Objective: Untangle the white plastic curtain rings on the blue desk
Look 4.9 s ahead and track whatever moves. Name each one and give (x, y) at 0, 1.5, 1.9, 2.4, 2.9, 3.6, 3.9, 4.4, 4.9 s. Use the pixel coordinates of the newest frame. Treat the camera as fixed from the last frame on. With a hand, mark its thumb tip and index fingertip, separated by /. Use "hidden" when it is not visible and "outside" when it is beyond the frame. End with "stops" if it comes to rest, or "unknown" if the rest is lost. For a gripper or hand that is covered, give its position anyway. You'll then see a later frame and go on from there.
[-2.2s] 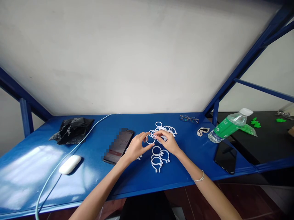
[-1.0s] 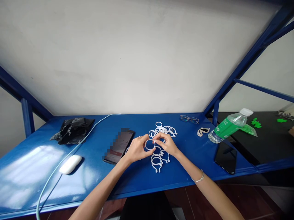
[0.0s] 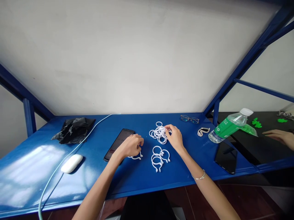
white plastic curtain ring: (136, 155) (150, 138) (151, 136) (151, 138) (150, 141) (150, 141) (160, 131) (160, 132) hidden
white plastic curtain ring: hidden (142, 154) (142, 154) (142, 154) (142, 154) (142, 154) (142, 154) (143, 151) (147, 148)
left hand: (136, 147)/(142, 148) (151, 139)/(151, 138) (149, 135)/(151, 139) (155, 144)/(153, 132) (155, 145)/(149, 141) (154, 145)/(149, 140) (151, 145)/(142, 147) (148, 144)/(146, 147) (151, 139)/(148, 143)
right hand: (167, 129)/(164, 128) (156, 136)/(155, 136) (156, 137)/(154, 132) (157, 136)/(156, 135) (156, 138)/(155, 138) (156, 137)/(155, 138) (163, 129)/(163, 130) (166, 130)/(165, 129) (158, 136)/(156, 136)

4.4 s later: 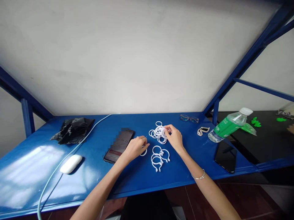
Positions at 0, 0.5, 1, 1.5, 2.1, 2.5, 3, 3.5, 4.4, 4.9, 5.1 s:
white plastic curtain ring: (143, 151) (146, 147) (148, 148) (152, 145) (151, 144) (151, 146) (149, 140) (146, 142) hidden hidden hidden
white plastic curtain ring: (157, 151) (157, 151) (157, 151) (157, 151) (157, 151) (157, 151) (157, 151) (156, 150) (155, 143) (149, 145) (151, 141)
left hand: (148, 143)/(146, 147) (151, 139)/(148, 143) (152, 140)/(149, 144) (155, 143)/(153, 142) (152, 139)/(153, 135) (151, 138)/(150, 139) (152, 141)/(150, 136) (148, 143)/(149, 138) (153, 144)/(154, 144) (148, 138)/(149, 141) (152, 140)/(152, 135)
right hand: (166, 130)/(165, 129) (158, 136)/(155, 135) (152, 144)/(153, 143) (153, 141)/(155, 143) (156, 139)/(154, 136) (156, 140)/(154, 140) (156, 139)/(151, 135) (157, 145)/(153, 146) (156, 137)/(153, 137) (154, 142)/(151, 140) (156, 137)/(154, 136)

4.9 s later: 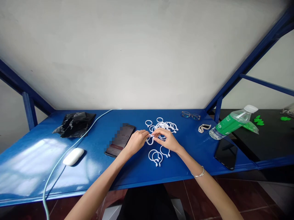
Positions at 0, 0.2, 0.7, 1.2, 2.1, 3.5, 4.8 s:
white plastic curtain ring: (165, 151) (165, 151) (165, 151) (165, 151) (164, 151) (156, 138) (151, 136)
left hand: (149, 134)/(150, 137) (153, 136)/(153, 131) (155, 140)/(154, 131) (156, 140)/(153, 133) (149, 137)/(148, 129) (158, 143)/(160, 135) (156, 139)/(155, 130)
right hand: (155, 138)/(152, 136) (157, 133)/(155, 132) (157, 133)/(155, 132) (157, 133)/(157, 135) (163, 147)/(156, 148) (158, 135)/(150, 129) (157, 133)/(154, 132)

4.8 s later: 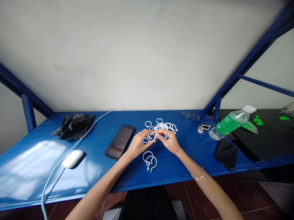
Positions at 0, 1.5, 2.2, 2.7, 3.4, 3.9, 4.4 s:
white plastic curtain ring: (148, 157) (150, 147) (156, 137) (154, 138) (153, 139) (152, 135) (153, 138)
left hand: (156, 140)/(155, 132) (148, 137)/(149, 131) (156, 141)/(155, 126) (157, 140)/(156, 133) (152, 134)/(157, 138) (156, 140)/(155, 131) (157, 142)/(154, 136)
right hand: (157, 135)/(153, 133) (154, 150)/(153, 150) (155, 136)/(156, 138) (157, 135)/(157, 142) (158, 134)/(155, 132) (158, 132)/(157, 132) (158, 134)/(156, 134)

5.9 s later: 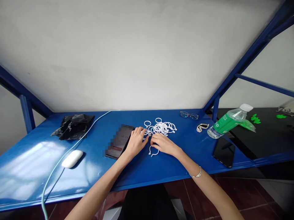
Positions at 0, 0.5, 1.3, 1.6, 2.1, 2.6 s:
white plastic curtain ring: (154, 150) (156, 135) (154, 145) (154, 146) (148, 137) (150, 135)
left hand: (148, 135)/(148, 131) (154, 138)/(156, 131) (153, 137)/(154, 139) (153, 138)/(155, 141) (149, 130)/(155, 136) (149, 130)/(151, 131)
right hand: (152, 144)/(152, 146) (157, 130)/(157, 132) (155, 138)/(150, 137) (154, 139)/(150, 138) (154, 134)/(153, 135) (155, 133)/(155, 129)

